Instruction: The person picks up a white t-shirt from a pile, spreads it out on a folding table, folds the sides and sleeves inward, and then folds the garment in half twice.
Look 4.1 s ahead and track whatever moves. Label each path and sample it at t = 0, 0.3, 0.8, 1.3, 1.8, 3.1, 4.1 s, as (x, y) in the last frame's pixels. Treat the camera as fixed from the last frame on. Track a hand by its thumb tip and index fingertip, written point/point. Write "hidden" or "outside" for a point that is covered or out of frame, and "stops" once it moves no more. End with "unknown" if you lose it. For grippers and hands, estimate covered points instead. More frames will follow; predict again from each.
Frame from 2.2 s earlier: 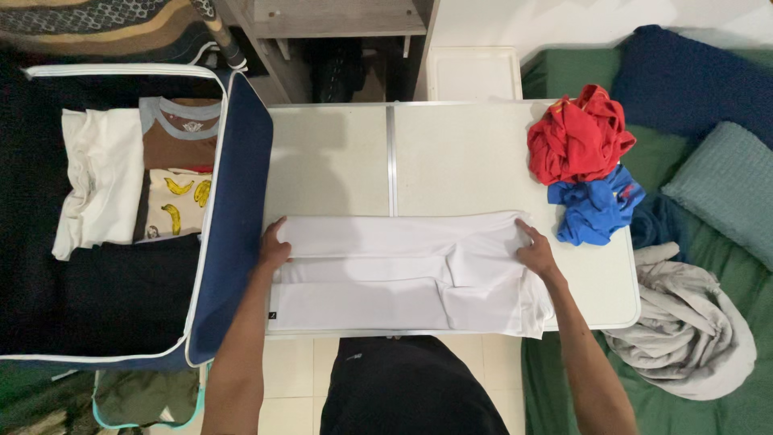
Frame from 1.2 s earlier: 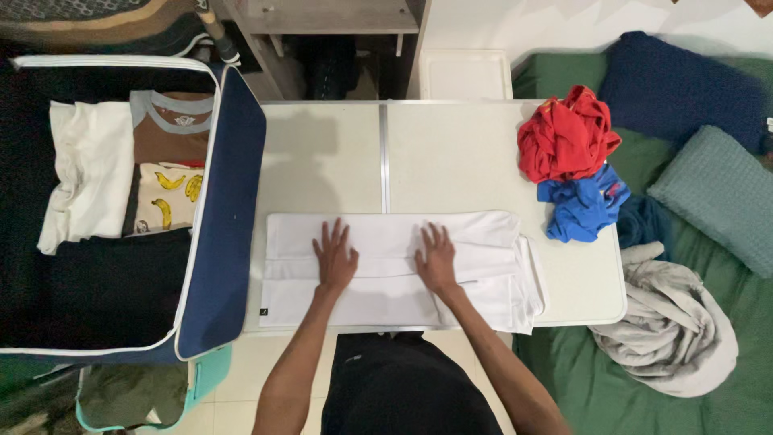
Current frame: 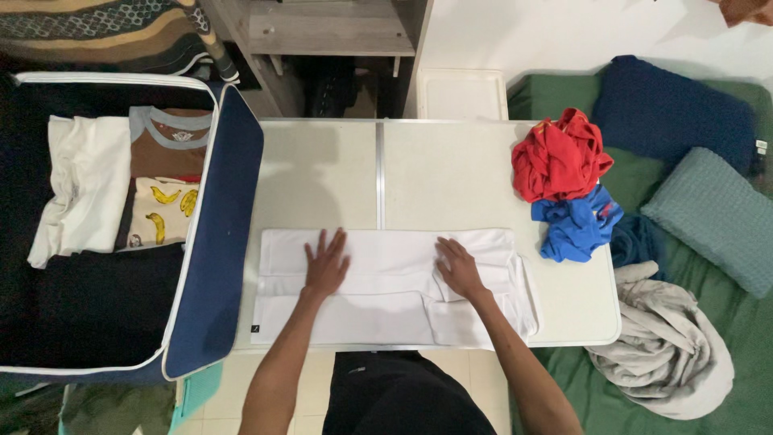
left hand: (348, 257)/(343, 232) (288, 260)/(274, 236) (376, 270)/(365, 242) (372, 268)/(361, 239) (357, 295)/(349, 271) (377, 317)/(370, 302) (446, 289)/(433, 279)
right hand: (439, 263)/(438, 245) (463, 262)/(459, 244) (428, 265)/(429, 241) (487, 248)/(496, 233) (468, 304)/(465, 283) (493, 288)/(501, 282) (507, 285)/(501, 285)

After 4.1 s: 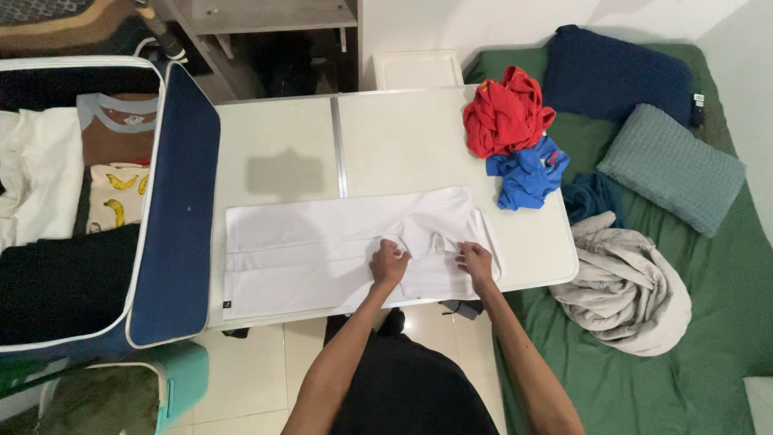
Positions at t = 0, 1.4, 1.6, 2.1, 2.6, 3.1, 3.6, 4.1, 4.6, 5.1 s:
left hand: (408, 255)/(395, 247) (367, 245)/(364, 242) (350, 239)/(349, 237) (345, 234)/(349, 236) (320, 242)/(320, 237) (299, 252)/(293, 235) (304, 251)/(298, 240) (400, 271)/(405, 253) (403, 263)/(406, 248) (399, 256)/(398, 251)
right hand: (464, 244)/(459, 246) (469, 212)/(471, 216) (462, 205)/(468, 211) (464, 221)/(463, 204) (466, 216)/(473, 199) (412, 240)/(413, 228) (430, 259)/(432, 247) (433, 274)/(431, 257) (427, 274)/(433, 251) (449, 259)/(449, 252)

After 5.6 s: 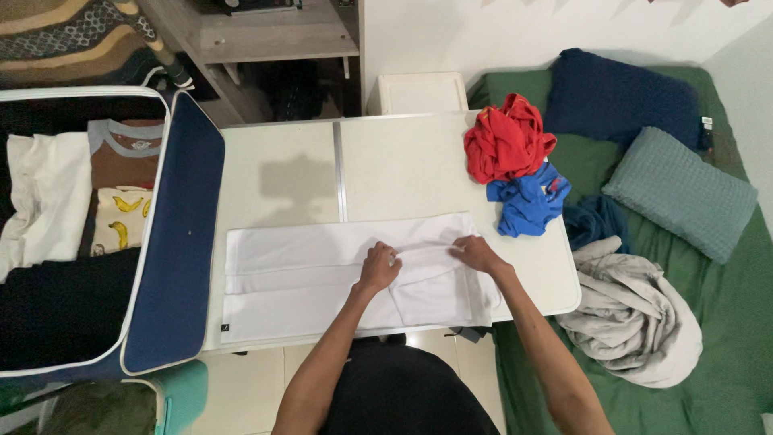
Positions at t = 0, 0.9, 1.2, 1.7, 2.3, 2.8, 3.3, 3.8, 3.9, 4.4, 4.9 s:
left hand: (398, 262)/(394, 257) (393, 249)/(399, 238) (391, 255)/(400, 238) (393, 255)/(397, 237) (384, 256)/(390, 248) (387, 259)/(391, 250) (385, 255)/(390, 246) (326, 256)/(323, 243) (305, 258)/(296, 240) (293, 261)/(270, 231) (280, 253)/(259, 237)
right hand: (450, 250)/(453, 245) (454, 245)/(453, 237) (455, 247)/(452, 231) (457, 241)/(462, 232) (457, 248)/(464, 248) (447, 253)/(461, 256) (461, 239)/(467, 238) (461, 231)/(469, 231) (460, 231)/(470, 225) (460, 229)/(456, 208) (456, 212)/(461, 192)

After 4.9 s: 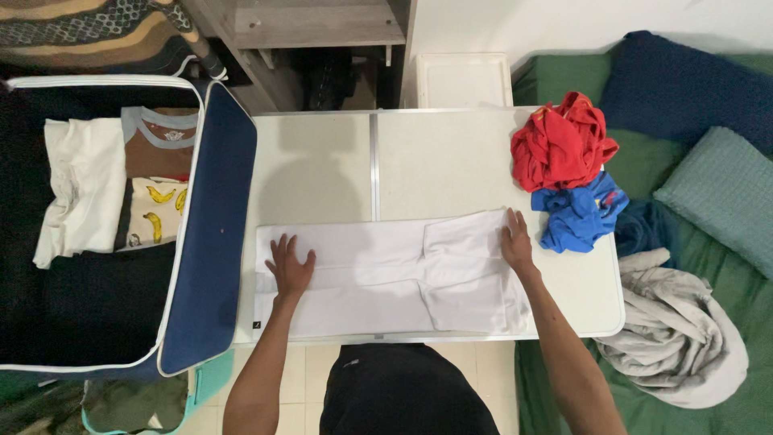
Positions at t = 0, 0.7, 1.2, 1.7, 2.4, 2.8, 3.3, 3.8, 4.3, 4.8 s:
white t-shirt: (393, 277) (399, 279) (420, 281) (420, 283) (409, 279) (409, 280) (409, 281) (392, 278) (362, 278) (392, 299)
left hand: (315, 254)/(294, 237) (358, 316)/(333, 293) (316, 323)/(292, 306) (297, 322)/(274, 308) (281, 290)/(273, 293) (286, 289)/(272, 272) (284, 288)/(283, 260) (266, 279)/(264, 248) (252, 278)/(242, 237) (353, 283)/(358, 238)
right hand: (504, 225)/(511, 203) (469, 301)/(479, 275) (493, 298)/(506, 270) (519, 306)/(537, 281) (503, 310)/(524, 288) (503, 306)/(525, 287) (523, 302)/(531, 273) (504, 304)/(524, 267) (458, 309)/(469, 273) (481, 303)/(504, 285)

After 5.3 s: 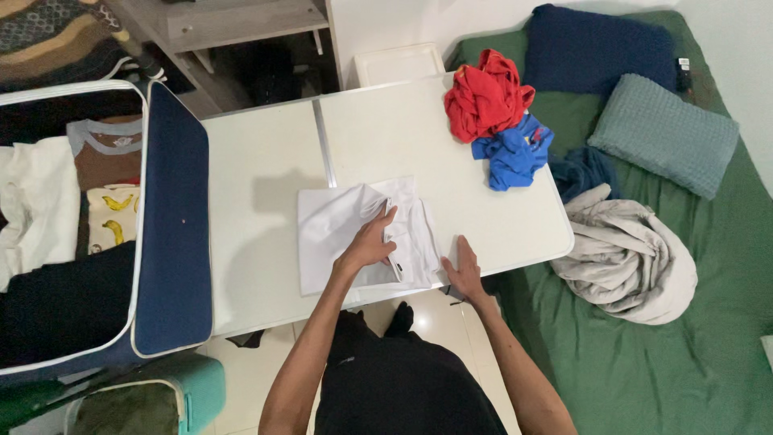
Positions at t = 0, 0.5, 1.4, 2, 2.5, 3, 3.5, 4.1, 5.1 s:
left hand: (390, 245)/(395, 207) (418, 251)/(422, 219) (430, 262)/(434, 239) (315, 293)/(312, 278) (312, 305)/(310, 304) (310, 323)/(309, 316) (298, 299)/(298, 292) (313, 278)/(308, 265) (302, 220)/(298, 215)
right hand: (443, 258)/(462, 235) (444, 258)/(461, 234) (442, 264)/(459, 236) (437, 277)/(448, 276) (439, 279)/(448, 281) (433, 283)/(443, 271) (420, 260)/(421, 241) (404, 237)/(408, 207) (411, 188)/(413, 191)

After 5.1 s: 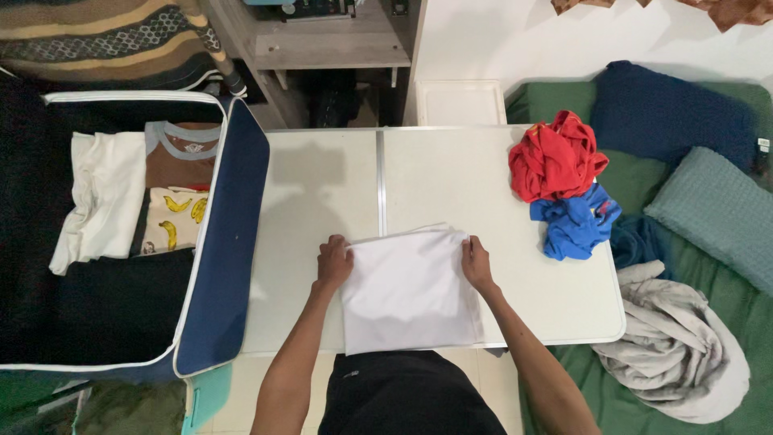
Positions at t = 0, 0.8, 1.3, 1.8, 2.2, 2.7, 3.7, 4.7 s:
left hand: (350, 252)/(347, 246) (376, 296)/(371, 274) (382, 304)/(372, 279) (380, 311)/(370, 284) (393, 313)/(385, 279) (350, 281)/(337, 262) (363, 275)/(352, 241) (350, 336)/(332, 318)
right hand: (465, 239)/(466, 240) (412, 284)/(408, 263) (424, 318)/(427, 289) (460, 308)/(466, 292) (418, 303)/(415, 279) (445, 282)/(446, 264) (426, 277)/(432, 253) (470, 318)/(486, 300)

